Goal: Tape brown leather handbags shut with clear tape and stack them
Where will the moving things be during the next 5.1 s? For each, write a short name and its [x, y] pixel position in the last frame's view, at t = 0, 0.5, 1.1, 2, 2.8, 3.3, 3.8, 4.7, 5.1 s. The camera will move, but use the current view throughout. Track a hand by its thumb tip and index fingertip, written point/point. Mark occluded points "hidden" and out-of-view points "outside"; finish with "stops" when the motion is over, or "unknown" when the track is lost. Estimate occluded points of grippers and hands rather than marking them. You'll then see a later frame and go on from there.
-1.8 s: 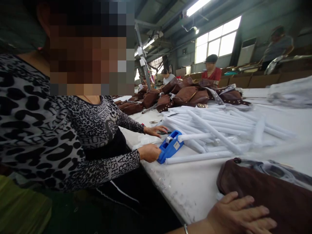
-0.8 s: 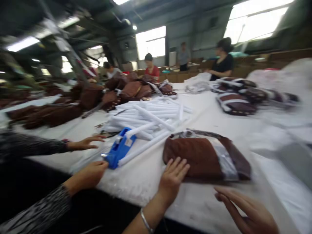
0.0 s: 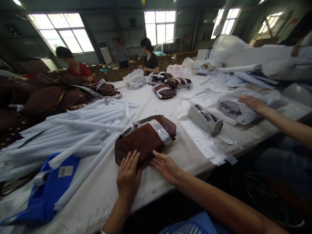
brown leather handbag: [145, 140] [142, 138] [141, 137] [129, 126] [162, 146] [161, 138] [162, 146] stops
clear plastic strip: hidden hidden hidden [151, 148] [151, 125] hidden hidden [148, 133] [151, 135]
left hand: [137, 165]/[139, 152] [135, 160]/[135, 149] [134, 160]/[134, 150] [121, 153]/[111, 145] [151, 167]/[157, 161] unknown
right hand: [154, 152]/[155, 151] [171, 149]/[167, 144] [192, 134]/[189, 135] [153, 161]/[146, 150] [148, 130]/[146, 130] [138, 133]/[137, 133] [140, 131]/[136, 130] [147, 133]/[151, 133] [153, 139]/[152, 138]

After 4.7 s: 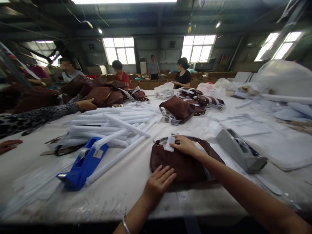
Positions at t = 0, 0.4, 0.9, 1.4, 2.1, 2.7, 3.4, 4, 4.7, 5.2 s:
clear plastic strip: [170, 144] [177, 147] [172, 158] [172, 161] [173, 164] [173, 163] stops
right hand: [170, 144]/[174, 145] [179, 152]/[177, 150] [180, 180]/[175, 180] [169, 166]/[165, 153] [165, 158]/[162, 150] [201, 229]/[188, 213] [187, 206]/[182, 194] [188, 194]/[182, 195] [187, 191]/[182, 191] [193, 216]/[183, 212]

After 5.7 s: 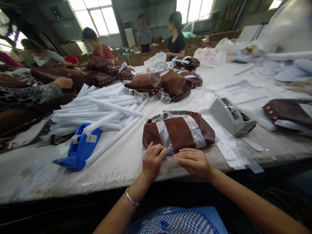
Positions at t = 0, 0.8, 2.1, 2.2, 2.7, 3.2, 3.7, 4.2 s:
left hand: [163, 152]/[168, 150] [162, 152]/[166, 152] [162, 153]/[168, 144] [162, 152]/[169, 144] [161, 153]/[168, 144] [162, 152]/[167, 145] [162, 152]/[166, 143] [161, 154]/[163, 141]
right hand: [181, 163]/[174, 162] [169, 142]/[164, 136] [239, 112]/[239, 117] [239, 112]/[237, 117] [252, 112]/[254, 113] [255, 132]/[255, 133] [269, 144]/[254, 141] [176, 158]/[177, 155]

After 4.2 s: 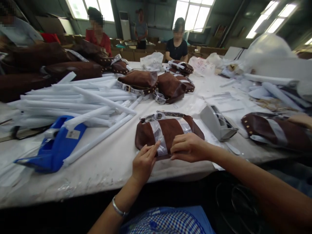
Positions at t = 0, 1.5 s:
left hand: [154, 155]/[159, 142] [165, 158]/[165, 144]
right hand: [173, 159]/[173, 157] [188, 126]/[188, 116]

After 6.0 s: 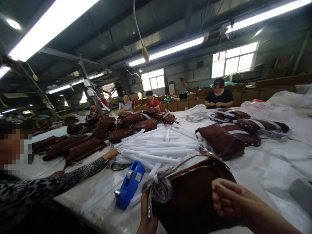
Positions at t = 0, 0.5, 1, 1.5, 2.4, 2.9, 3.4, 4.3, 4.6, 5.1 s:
brown leather handbag: hidden [189, 182] [196, 186] [196, 186] [196, 186] [200, 186] [160, 150] [136, 140] stops
brown leather handbag: [220, 141] [220, 141] [220, 141] [220, 141] [220, 141] [220, 141] [220, 141] [216, 139] [218, 142] [213, 184]

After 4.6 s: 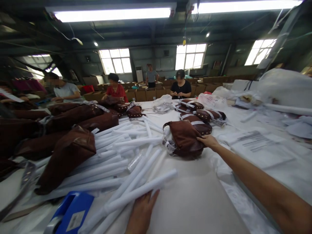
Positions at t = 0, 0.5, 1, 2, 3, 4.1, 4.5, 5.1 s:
brown leather handbag: [184, 139] [187, 216] outside outside outside outside outside outside
left hand: [154, 202]/[156, 193] [145, 196]/[152, 188] [133, 206]/[137, 204] outside outside outside outside outside
right hand: [195, 137]/[198, 141] [224, 202]/[217, 201] outside/[229, 224] outside outside outside outside outside/[196, 232]

